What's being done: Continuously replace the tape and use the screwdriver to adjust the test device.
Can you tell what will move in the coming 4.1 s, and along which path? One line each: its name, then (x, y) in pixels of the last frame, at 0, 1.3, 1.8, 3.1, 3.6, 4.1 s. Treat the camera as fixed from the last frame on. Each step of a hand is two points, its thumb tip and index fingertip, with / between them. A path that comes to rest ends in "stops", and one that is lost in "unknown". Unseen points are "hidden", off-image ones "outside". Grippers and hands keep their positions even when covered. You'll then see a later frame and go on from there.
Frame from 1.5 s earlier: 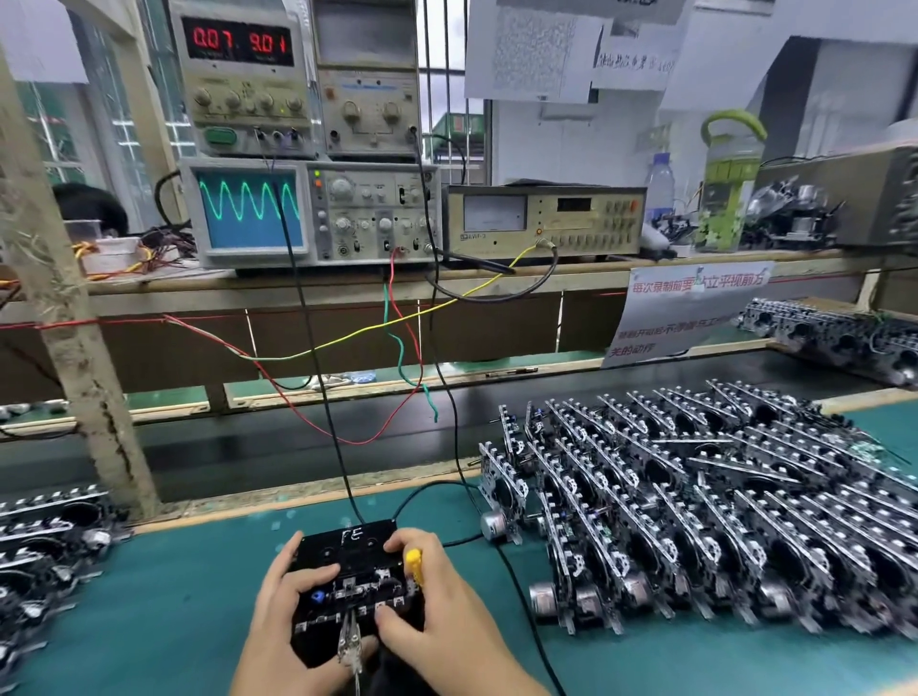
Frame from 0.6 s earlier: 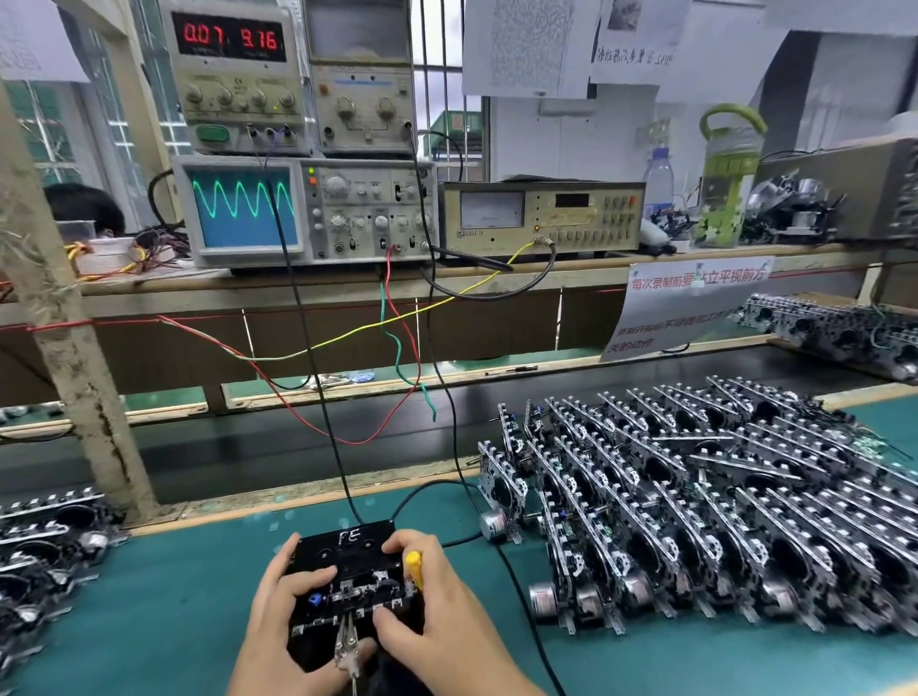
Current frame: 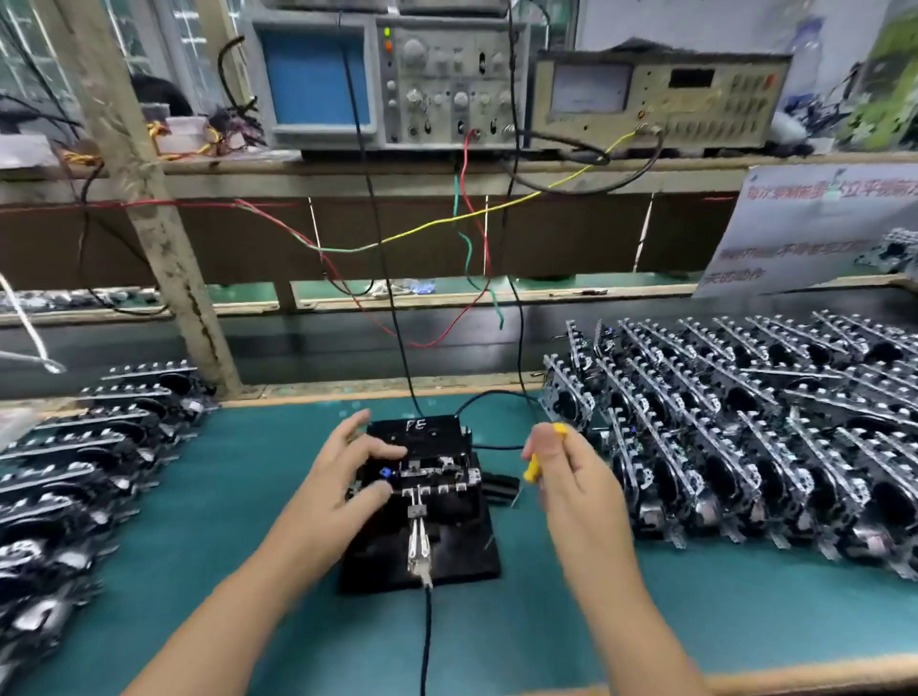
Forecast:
yellow-handled screwdriver: (535, 466) (498, 427) (506, 420) (499, 426) (495, 430) (569, 424)
metal cassette deck mechanism: (423, 472) (352, 449) (359, 450) (357, 467) (356, 469) (399, 401)
left hand: (394, 490)/(409, 457) (326, 399)/(383, 395) (361, 436)/(366, 377) (350, 428)/(393, 415) (349, 428)/(391, 416) (435, 435)/(415, 341)
right hand: (544, 412)/(526, 460) (493, 420)/(493, 423) (491, 406)/(493, 419) (502, 414)/(499, 419) (501, 417)/(494, 420) (589, 401)/(568, 407)

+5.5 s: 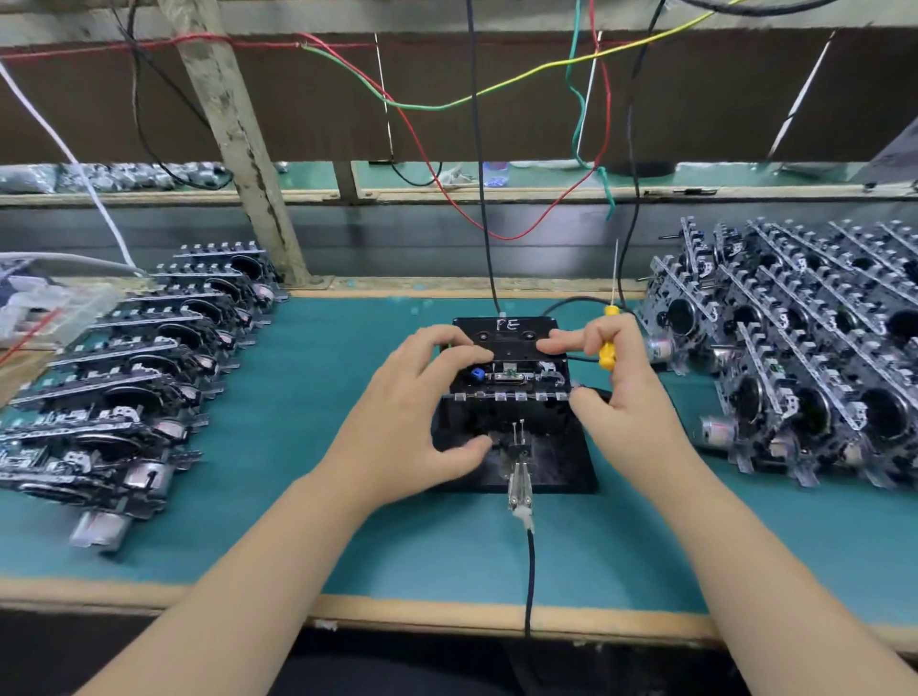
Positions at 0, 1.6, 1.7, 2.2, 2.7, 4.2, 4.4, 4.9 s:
metal cassette deck mechanism: (509, 379) (526, 375) (530, 374) stops
metal test probe with black cable: (519, 484) (514, 418) stops
left hand: (485, 440)/(486, 357) (527, 430)/(500, 350) (537, 432)/(510, 354) (538, 441)/(515, 364) (540, 441)/(518, 366) (533, 441)/(509, 366) stops
right hand: (583, 400)/(587, 361) (545, 408)/(580, 366) (545, 406)/(581, 365) (548, 406)/(579, 366) stops

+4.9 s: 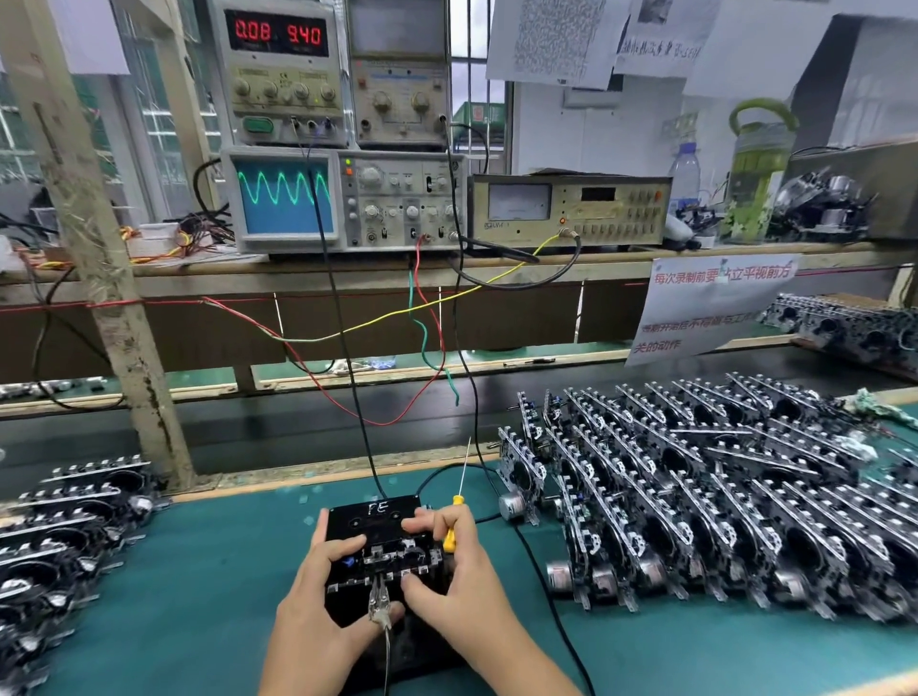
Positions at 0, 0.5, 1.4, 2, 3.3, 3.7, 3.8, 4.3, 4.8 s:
yellow-handled screwdriver: (458, 504) (448, 500) (434, 506) (461, 474) (551, 444) (273, 538) (247, 560) (221, 577) (184, 601)
black cassette tape marked FE: (374, 519) (375, 523) (259, 603) hidden (214, 627) stops
metal cassette deck mechanism: (380, 560) (379, 560) (371, 542) (401, 503) (580, 469) (505, 485) stops
metal test probe with black cable: (380, 598) (385, 669) stops
left hand: (403, 621)/(378, 550) (383, 540)/(362, 534) (247, 604)/(252, 583) (362, 528)/(344, 468) (493, 545)/(499, 513) (240, 600)/(232, 578) (110, 633)/(101, 601) outside outside
right hand: (410, 574)/(430, 540) (398, 580)/(410, 536) (408, 577)/(407, 546) (407, 506)/(444, 487) (507, 495)/(513, 483) (244, 637)/(219, 610) (220, 652)/(190, 630) (192, 645)/(170, 646) (110, 688)/(127, 677)

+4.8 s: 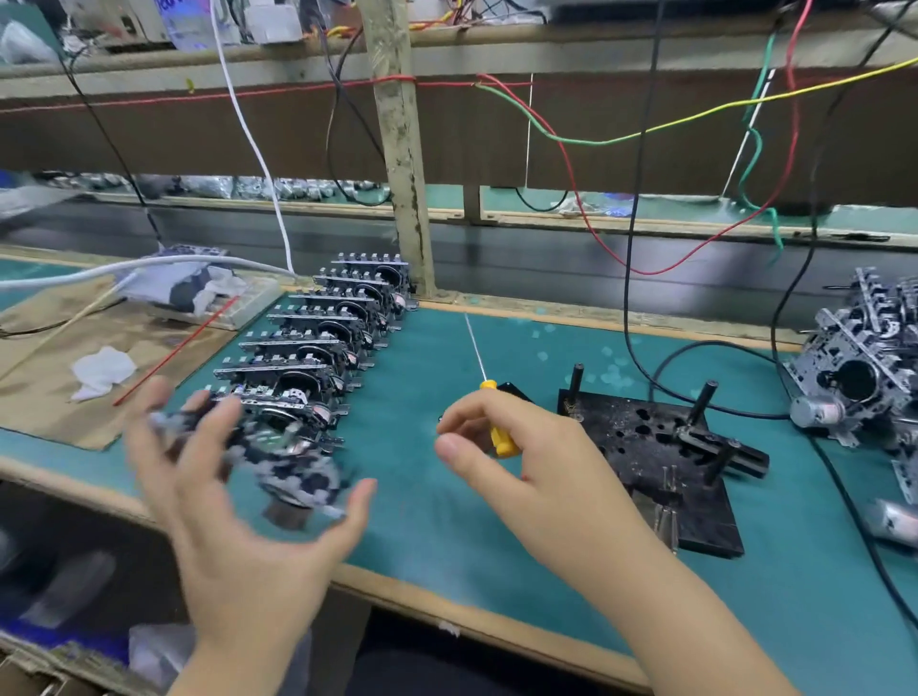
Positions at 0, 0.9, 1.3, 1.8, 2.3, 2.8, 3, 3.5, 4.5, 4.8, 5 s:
yellow-handled screwdriver: (491, 393) (718, 364) (727, 376) (750, 368) (748, 375) (772, 374) (754, 375) (757, 387) (819, 352) (800, 330) (781, 360)
black cassette tape marked FE: (511, 397) (511, 397) (511, 397) (511, 397) (502, 409) (689, 380) (685, 384) (684, 385) (678, 353) (674, 355) (690, 339)
metal cassette deck mechanism: (261, 459) (650, 408) (650, 412) (648, 406) (646, 408) (659, 422) (662, 425) (659, 424) (659, 427) (657, 428) (662, 422)
metal test probe with black cable: (666, 527) (666, 527) (666, 527) (666, 527) (666, 527) (666, 527) (666, 527) (666, 527) (663, 455) stops
left hand: (364, 486)/(244, 400) (611, 441)/(603, 301) (586, 445)/(593, 325) (593, 444)/(591, 333) (506, 432)/(480, 380) (652, 394)/(652, 368) (663, 404)/(650, 373) (626, 425)/(640, 381) (656, 494)/(640, 395) (673, 467)/(657, 387) (675, 470)/(652, 386)
right hand: (433, 446)/(443, 442) (678, 459)/(712, 389) (681, 477)/(712, 394) (708, 468)/(731, 379) (702, 469)/(736, 388) (706, 372)/(746, 384) (696, 366)/(735, 373) (698, 371)/(738, 378) (791, 348)/(765, 341) (802, 329)/(765, 325) (745, 359)/(728, 351)

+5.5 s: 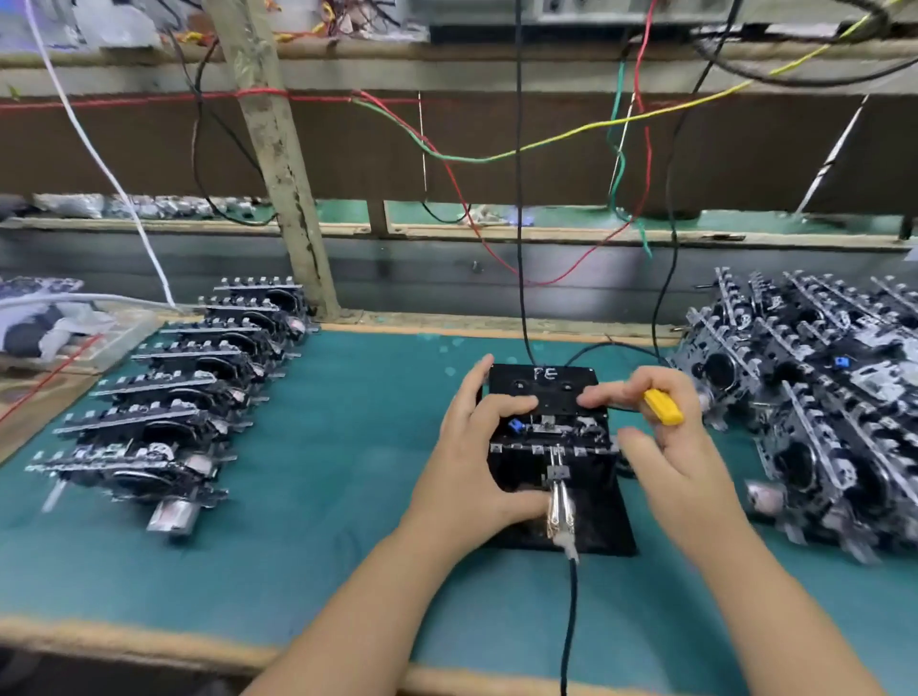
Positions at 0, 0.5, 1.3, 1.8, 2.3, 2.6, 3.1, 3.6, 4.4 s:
yellow-handled screwdriver: (657, 403) (662, 415) (669, 365) (609, 333) (589, 346) (589, 345) (571, 334) (577, 332) (668, 409)
metal test probe with black cable: (559, 509) (558, 476) (555, 462) (559, 478) (560, 477) (559, 477) (559, 477) (557, 483) (538, 471)
left hand: (556, 499)/(540, 408) (566, 486)/(545, 414) (555, 442)/(525, 363) (562, 485)/(542, 407) (562, 485)/(543, 409) (562, 488)/(546, 409) (561, 487)/(545, 414) (564, 497)/(546, 417) (507, 431)/(500, 377)
right hand: (618, 436)/(619, 396) (605, 458)/(630, 410) (644, 375)/(626, 348) (583, 342)/(599, 333) (571, 352)/(583, 347) (572, 352)/(581, 347) (548, 343)/(566, 302) (537, 345)/(570, 307) (646, 392)/(600, 400)

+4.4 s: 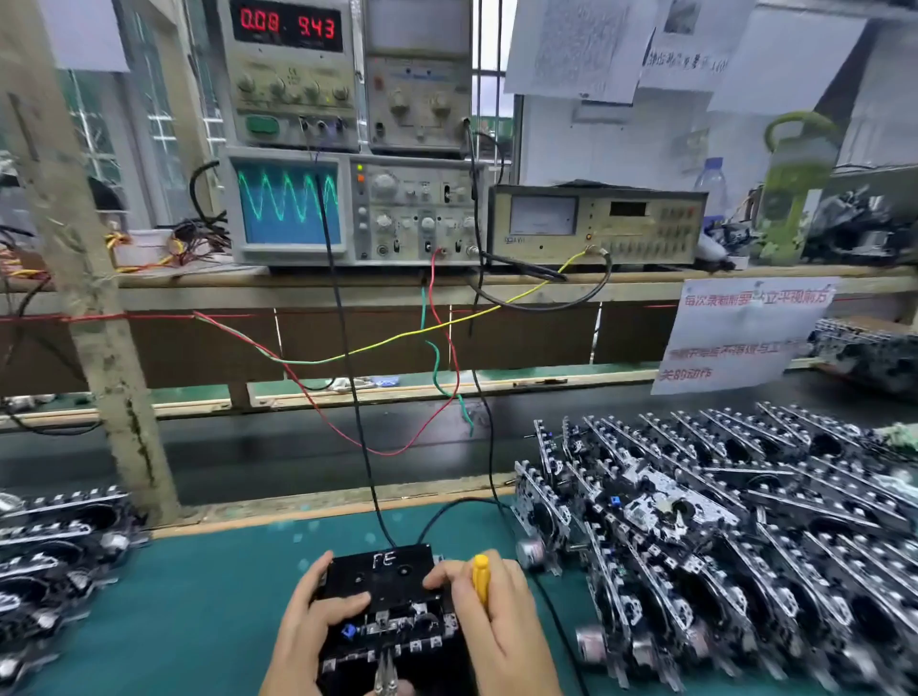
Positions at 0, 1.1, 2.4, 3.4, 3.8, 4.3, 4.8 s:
yellow-handled screwdriver: (480, 581) (472, 606) (459, 596) (413, 598) (524, 506) (741, 410) (695, 458)
black cassette tape marked FE: (380, 578) (381, 579) (391, 576) (232, 651) (207, 671) stops
metal cassette deck mechanism: (390, 631) (392, 633) (385, 635) (372, 622) (446, 560) (690, 430) (714, 478)
metal test probe with black cable: (386, 674) (390, 688) outside stops
left hand: (357, 629)/(345, 567) outside/(382, 606) (397, 616)/(380, 569) (297, 670)/(287, 631) (411, 587)/(392, 485) (581, 622)/(557, 540) (546, 640)/(555, 573)
right hand: (458, 569)/(426, 584) (428, 633)/(433, 584) (421, 651)/(442, 579) (416, 645)/(411, 599) (454, 544)/(498, 519) (681, 437)/(724, 417) (664, 482)/(697, 474)

